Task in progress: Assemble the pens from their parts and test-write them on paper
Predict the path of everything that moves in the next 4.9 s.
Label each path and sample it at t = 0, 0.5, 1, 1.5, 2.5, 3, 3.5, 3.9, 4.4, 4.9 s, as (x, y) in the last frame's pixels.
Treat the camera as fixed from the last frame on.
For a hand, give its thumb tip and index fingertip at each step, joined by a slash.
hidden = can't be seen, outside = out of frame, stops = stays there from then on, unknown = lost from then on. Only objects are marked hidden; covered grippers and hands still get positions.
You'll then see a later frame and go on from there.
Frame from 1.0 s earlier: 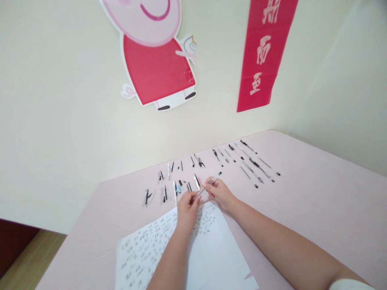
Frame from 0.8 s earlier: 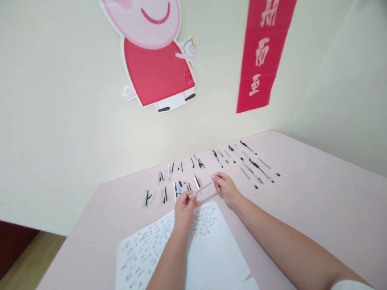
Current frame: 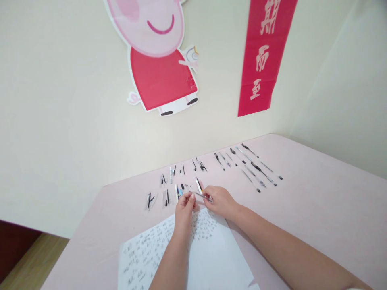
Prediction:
clear pen with black end: (201, 196) (239, 186) (240, 183) stops
white and pink pen: (199, 187) (199, 187) (199, 187) (199, 187) (199, 187) (199, 187) (197, 188) (196, 190) (193, 187) (187, 195)
right hand: (206, 199)/(204, 198) (236, 182)/(236, 182) (240, 179)/(241, 179) (224, 180)/(224, 182) (210, 193)/(207, 193) (202, 190)/(201, 188) (197, 195)/(199, 191) (200, 195)/(199, 185) (200, 193)/(199, 193) (194, 196)/(195, 196)

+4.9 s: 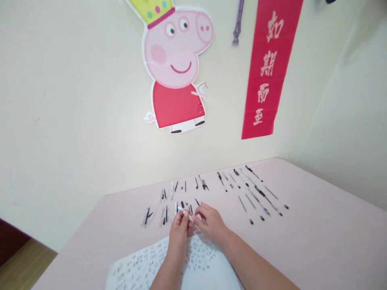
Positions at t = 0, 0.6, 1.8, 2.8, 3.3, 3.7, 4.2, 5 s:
black ink refill: (198, 203) (198, 205) (198, 201) (208, 199) (202, 203) (199, 205) (194, 201) (196, 201)
left hand: (189, 212)/(191, 213) (192, 211)/(192, 217) (194, 216)/(193, 214) stops
right hand: (194, 217)/(195, 217) (203, 212)/(202, 211) (203, 210)/(202, 211) (201, 203)/(201, 206) (197, 211)/(193, 209) (198, 209)/(193, 208) (205, 205)/(204, 201) (207, 197)/(207, 193)

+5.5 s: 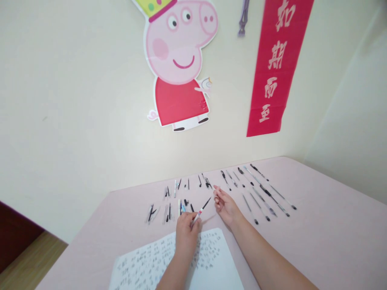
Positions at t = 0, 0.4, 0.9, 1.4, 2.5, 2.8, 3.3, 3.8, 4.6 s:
right hand: (216, 191)/(215, 187) (218, 190)/(218, 188) (217, 191)/(217, 188) (214, 193)/(214, 191) (207, 200)/(208, 198) (207, 200)/(208, 198) (206, 201)/(207, 199) stops

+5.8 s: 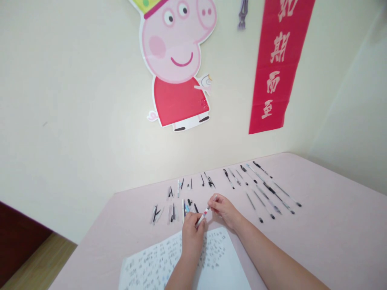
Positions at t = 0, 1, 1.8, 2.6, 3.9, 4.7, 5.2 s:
right hand: (208, 202)/(212, 205) (213, 195)/(212, 197) (213, 196)/(210, 196) (213, 196)/(208, 194) (212, 196)/(210, 197) stops

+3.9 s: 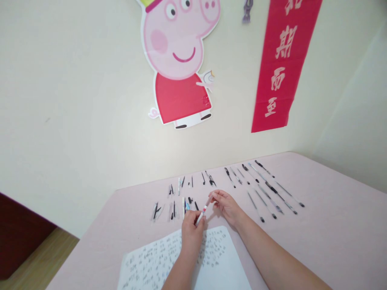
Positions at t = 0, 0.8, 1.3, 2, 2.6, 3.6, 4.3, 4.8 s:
white and pink pen: (203, 213) (204, 212) (204, 212) (203, 212) (216, 211) (211, 213) (212, 217) (223, 199)
left hand: (203, 217)/(205, 216) (203, 217)/(205, 217) (203, 217)/(206, 218) (202, 217)/(205, 219) (220, 230)/(220, 218) (217, 227)/(216, 223) (220, 231)/(218, 224) (207, 220)/(209, 221)
right hand: (213, 194)/(211, 195) (213, 194)/(213, 196) (213, 193)/(211, 196) (212, 195)/(209, 196) (216, 190)/(213, 189) (210, 205)/(201, 195) (210, 209)/(202, 200) (213, 198)/(210, 196)

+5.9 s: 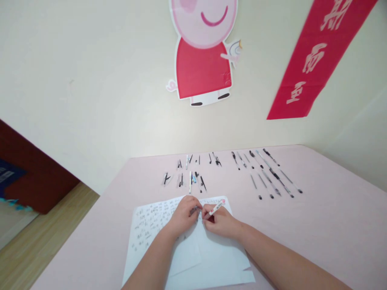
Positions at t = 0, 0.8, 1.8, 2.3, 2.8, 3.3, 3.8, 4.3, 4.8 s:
white and pink pen: (215, 209) (215, 211) (215, 210) (216, 210) (223, 213) stops

